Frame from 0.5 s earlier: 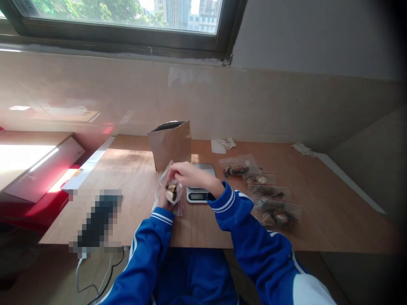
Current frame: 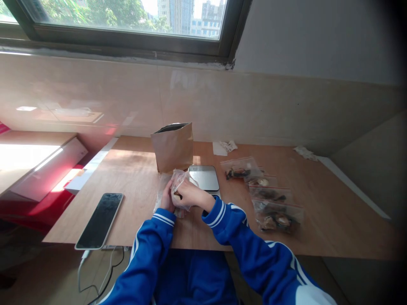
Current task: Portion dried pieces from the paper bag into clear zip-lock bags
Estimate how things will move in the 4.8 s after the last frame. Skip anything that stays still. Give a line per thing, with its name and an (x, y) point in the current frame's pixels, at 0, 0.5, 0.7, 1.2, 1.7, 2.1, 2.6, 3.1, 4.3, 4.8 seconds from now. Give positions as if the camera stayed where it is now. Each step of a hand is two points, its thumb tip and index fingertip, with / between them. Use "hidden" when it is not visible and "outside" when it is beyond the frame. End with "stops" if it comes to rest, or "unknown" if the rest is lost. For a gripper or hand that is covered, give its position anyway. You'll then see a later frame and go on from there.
bunch of dried brown pieces: (177, 194) (178, 195) (179, 192) (188, 148) (170, 127) hidden hidden hidden hidden hidden
right hand: (175, 199)/(174, 193) (176, 199)/(170, 191) (176, 200)/(173, 191) (185, 153)/(187, 141) (169, 132)/(165, 121) (167, 138)/(163, 133) (171, 144)/(167, 136) (176, 202)/(176, 199) (174, 126)/(173, 128) (176, 127)/(174, 129)

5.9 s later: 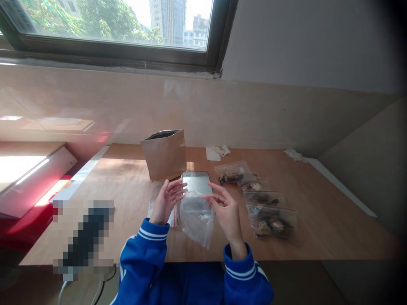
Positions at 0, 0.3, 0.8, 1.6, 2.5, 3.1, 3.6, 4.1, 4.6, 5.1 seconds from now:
clear zip-lock bag: (198, 219) (194, 229) (202, 226) (178, 203) (164, 202) (165, 205) (166, 202) (162, 203) stops
clear zip-lock bag: (233, 174) (233, 174) (233, 174) (233, 174) (233, 174) (233, 174) (233, 174) (233, 173) (232, 175) (239, 181)
left hand: (171, 182)/(180, 182) (179, 191)/(180, 195) (191, 219)/(197, 213) (170, 203)/(165, 190) (156, 199)/(150, 188) (160, 203)/(161, 191) (173, 201)/(168, 188) (165, 200)/(169, 190) (171, 201)/(169, 190) (171, 192)/(167, 184)
right hand: (206, 194)/(208, 184) (213, 191)/(211, 184) (225, 190)/(222, 181) (190, 224)/(191, 217) (220, 188)/(223, 177) (223, 188)/(224, 178) (222, 187)/(224, 179) (225, 187)/(224, 182) (227, 186)/(225, 185) (244, 188)/(243, 186)

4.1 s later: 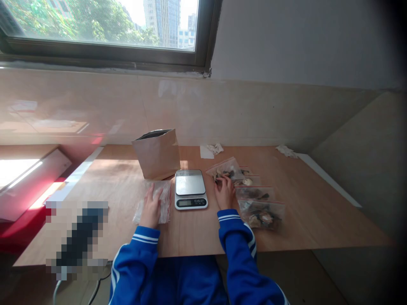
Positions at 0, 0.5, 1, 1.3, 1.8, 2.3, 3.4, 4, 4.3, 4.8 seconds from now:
clear zip-lock bag: (224, 170) (223, 172) (228, 177) (203, 197) (176, 208) (176, 207) (184, 206) (175, 202) (176, 201) (166, 198)
left hand: (158, 199)/(162, 189) (164, 199)/(162, 189) (163, 191)/(159, 183) (187, 203)/(182, 184) (178, 196)/(175, 205) (175, 195)/(177, 204) (174, 198)/(184, 195) (164, 197)/(180, 190) (165, 196)/(172, 191) (156, 193)/(163, 188)
right hand: (217, 184)/(217, 180) (219, 183)/(217, 182) (234, 184)/(233, 182) (219, 192)/(216, 192) (198, 191)/(198, 201) (177, 200)/(180, 213) (201, 192)/(197, 204) (183, 193)/(174, 192) (166, 206)/(162, 187) (172, 198)/(170, 184)

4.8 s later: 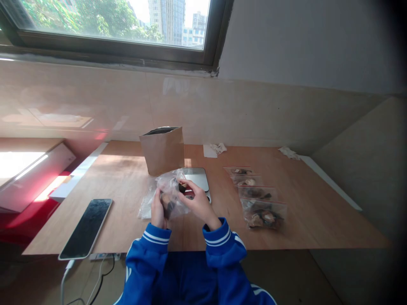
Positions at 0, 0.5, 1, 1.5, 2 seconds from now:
clear zip-lock bag: (172, 193) (165, 189) stops
bunch of dried dark slices: (184, 188) (188, 165) (160, 129) (163, 122) (162, 141)
right hand: (178, 193)/(176, 180) (188, 167)/(190, 157) (163, 134)/(154, 124) (165, 127)/(157, 117) (159, 143)/(154, 139)

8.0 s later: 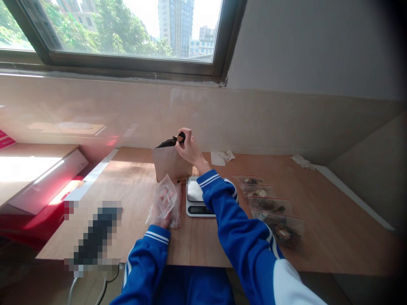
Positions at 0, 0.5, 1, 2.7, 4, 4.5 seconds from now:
clear zip-lock bag: (165, 197) (165, 197) (165, 198) (175, 207) (193, 207) (197, 204)
left hand: (161, 197)/(167, 189) (161, 197)/(168, 189) (163, 196)/(167, 190) (169, 198)/(173, 195) (171, 196)/(180, 202) (185, 220)/(183, 218)
right hand: (178, 142)/(178, 131) (183, 147)/(177, 140) (184, 183)/(180, 181) (184, 186)/(183, 186) (204, 210)/(205, 209) (206, 208)/(210, 206)

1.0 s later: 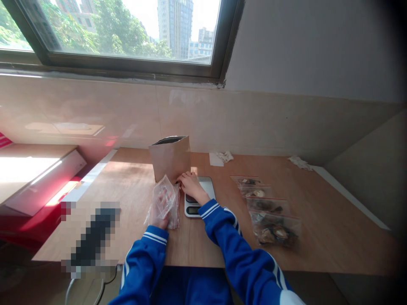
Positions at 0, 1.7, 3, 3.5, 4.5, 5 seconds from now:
clear zip-lock bag: (163, 198) (174, 207) (192, 207) (196, 205) (167, 203) (165, 205)
clear zip-lock bag: (278, 233) (278, 233) (278, 233) (278, 233) (280, 232) (289, 236)
left hand: (161, 197)/(166, 190) (168, 199)/(172, 196) (170, 196)/(178, 203) (183, 220)/(181, 219) (152, 204)/(147, 201) (177, 207)/(174, 195)
right hand: (183, 183)/(179, 182) (183, 186)/(181, 187) (202, 211)/(203, 210) (204, 209)/(208, 206) (262, 229)/(266, 220) (277, 231)/(275, 222)

